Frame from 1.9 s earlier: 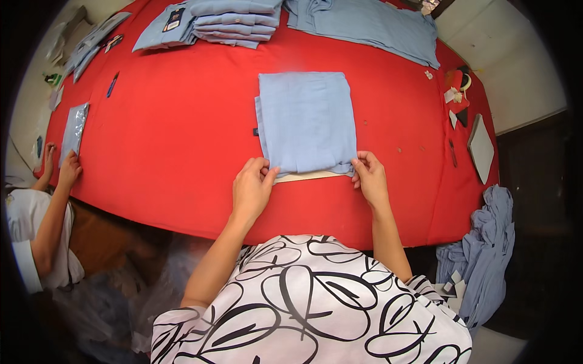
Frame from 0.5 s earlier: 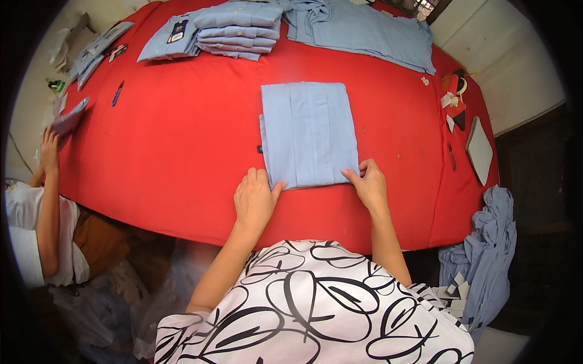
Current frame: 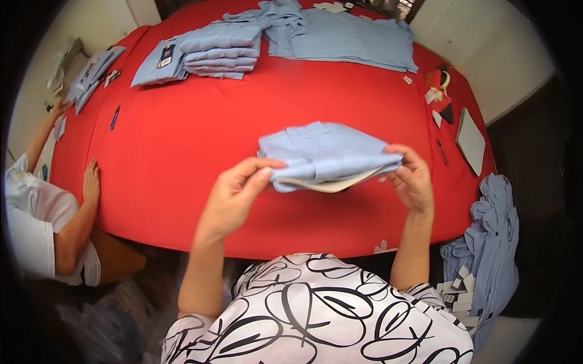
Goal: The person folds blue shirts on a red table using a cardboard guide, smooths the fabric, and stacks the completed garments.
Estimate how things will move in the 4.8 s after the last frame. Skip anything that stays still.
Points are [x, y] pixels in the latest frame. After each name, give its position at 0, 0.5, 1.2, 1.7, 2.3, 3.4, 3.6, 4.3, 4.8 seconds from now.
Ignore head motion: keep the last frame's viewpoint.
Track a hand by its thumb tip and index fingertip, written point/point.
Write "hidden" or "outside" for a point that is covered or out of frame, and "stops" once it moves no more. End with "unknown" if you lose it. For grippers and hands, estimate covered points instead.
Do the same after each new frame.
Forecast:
folded blue shirt with hang tag: [328, 155] [342, 165] [344, 162] [347, 156] [337, 170] [348, 163] [348, 163] [343, 165] [342, 166]
left hand: [272, 175]/[279, 162] [309, 116]/[308, 115] [309, 118]/[305, 119] [308, 125]/[302, 110] [301, 119]/[299, 117] [334, 160]/[332, 148] [341, 169]/[338, 158] [313, 145]/[310, 128] [314, 147]/[312, 128]
right hand: [396, 160]/[388, 148] [375, 121]/[373, 117] [318, 214]/[307, 190] [325, 203]/[307, 172] [312, 125]/[313, 115] [372, 163]/[370, 151] [363, 175]/[361, 157] [379, 154]/[372, 138] [380, 153]/[372, 140]

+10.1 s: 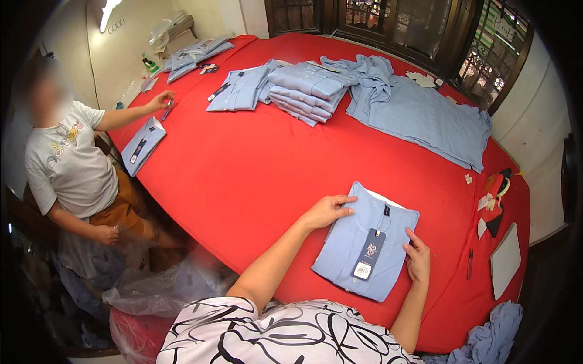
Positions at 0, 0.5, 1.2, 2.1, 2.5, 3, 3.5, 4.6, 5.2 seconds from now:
folded blue shirt with hang tag: [367, 243] [367, 240] [261, 207] [245, 87] [240, 100] [239, 88] stops
long blue shirt: [423, 114] [423, 114] [423, 114] [423, 114] [423, 114] [436, 118] [374, 259] [341, 289] [376, 352]
left hand: [352, 212]/[357, 198] [352, 211]/[358, 197] [232, 181]/[235, 168] [222, 70]/[223, 60] [230, 85]/[235, 80] [282, 192]/[285, 173] [300, 178]/[298, 168] [332, 245]/[328, 236] [212, 207]/[221, 176]
right hand: [403, 246]/[406, 230] [401, 245]/[405, 228] [291, 201]/[292, 183] [259, 72]/[262, 61] [306, 85]/[306, 84] [399, 126]/[399, 131] [354, 349]/[354, 346] [320, 283]/[332, 265] [422, 357]/[424, 352]

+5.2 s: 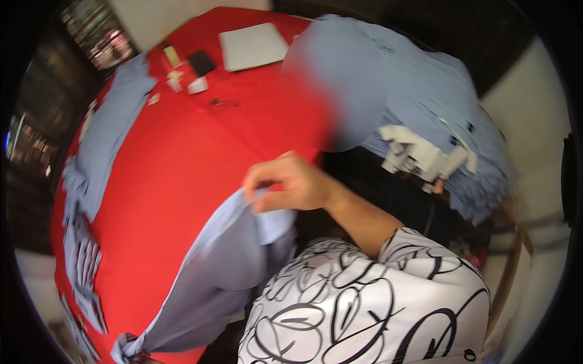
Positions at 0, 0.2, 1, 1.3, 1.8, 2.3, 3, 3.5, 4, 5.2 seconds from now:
long blue shirt: [223, 273] [172, 261] [200, 221] [200, 219] [193, 228] [191, 242] [176, 250] [163, 256] stops
cardboard sheet: [253, 46] [253, 46] [253, 46] [253, 46] [253, 46] [253, 46] [253, 46] [253, 46] [253, 46] [235, 49]
left hand: [127, 358]/[112, 346] [81, 343]/[76, 336] [148, 287]/[138, 289] [136, 269]/[126, 266] [124, 266]/[114, 257] [182, 329]/[161, 327] [136, 272]/[124, 272] [158, 315]/[147, 318] [160, 304]/[148, 309] [161, 311]/[151, 317]
right hand: [252, 207]/[254, 199] [200, 129]/[194, 121] [214, 181]/[211, 163] [216, 176]/[213, 158] [215, 177]/[218, 155] [238, 173]/[243, 152] [161, 165]/[157, 145] [206, 168]/[194, 147] [251, 49]/[263, 35] [235, 22]/[241, 15]

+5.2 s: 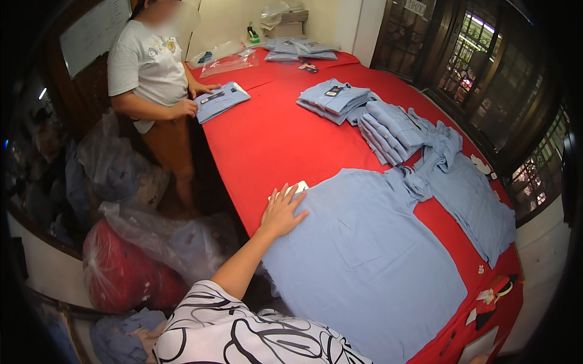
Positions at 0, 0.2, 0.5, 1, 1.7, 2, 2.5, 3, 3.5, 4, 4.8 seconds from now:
long blue shirt: [364, 255] [364, 255] [364, 255] [364, 255] [364, 255] [364, 255] [364, 255] [369, 268] [353, 277] [363, 287] [370, 296]
cardboard sheet: [479, 349] [478, 349] [485, 256] [342, 219] [343, 222] [339, 221] [345, 220] [357, 210] [366, 214] stops
left hand: [307, 212]/[304, 192] [306, 212]/[303, 192] [293, 205]/[293, 189] [288, 202]/[289, 189] [285, 200]/[286, 185] [285, 201]/[286, 185] [340, 224]/[342, 203] [345, 228]/[342, 202] [337, 226]/[331, 192] [322, 216]/[324, 214] [316, 218]/[331, 206]
right hand: [498, 350]/[500, 352] [505, 342]/[509, 338] [484, 320]/[491, 305] [386, 227]/[386, 218] [384, 228]/[384, 218] [382, 226]/[382, 216] [381, 226]/[380, 217] [403, 201]/[410, 198] [354, 206]/[361, 193] [383, 266]/[377, 253] [422, 339]/[434, 332]

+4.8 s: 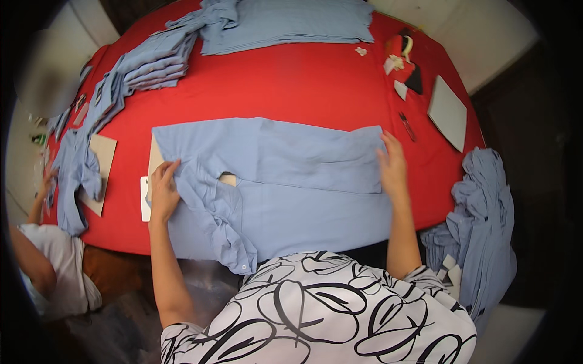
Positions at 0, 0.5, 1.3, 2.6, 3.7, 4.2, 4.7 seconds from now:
long blue shirt: [278, 182] [276, 182] [250, 188] [243, 195] [282, 160] [284, 161] [268, 163]
left hand: [181, 183]/[177, 163] [187, 188]/[181, 164] [190, 185]/[185, 172] [176, 156]/[188, 166] [174, 156]/[169, 152] [170, 165]/[165, 169] [175, 165]/[170, 170]
right hand: [379, 151]/[382, 135] [381, 136]/[388, 123] [294, 194]/[282, 175] [233, 263]/[231, 269] [399, 144]/[402, 142] [365, 143]/[380, 128] [348, 124]/[349, 110]

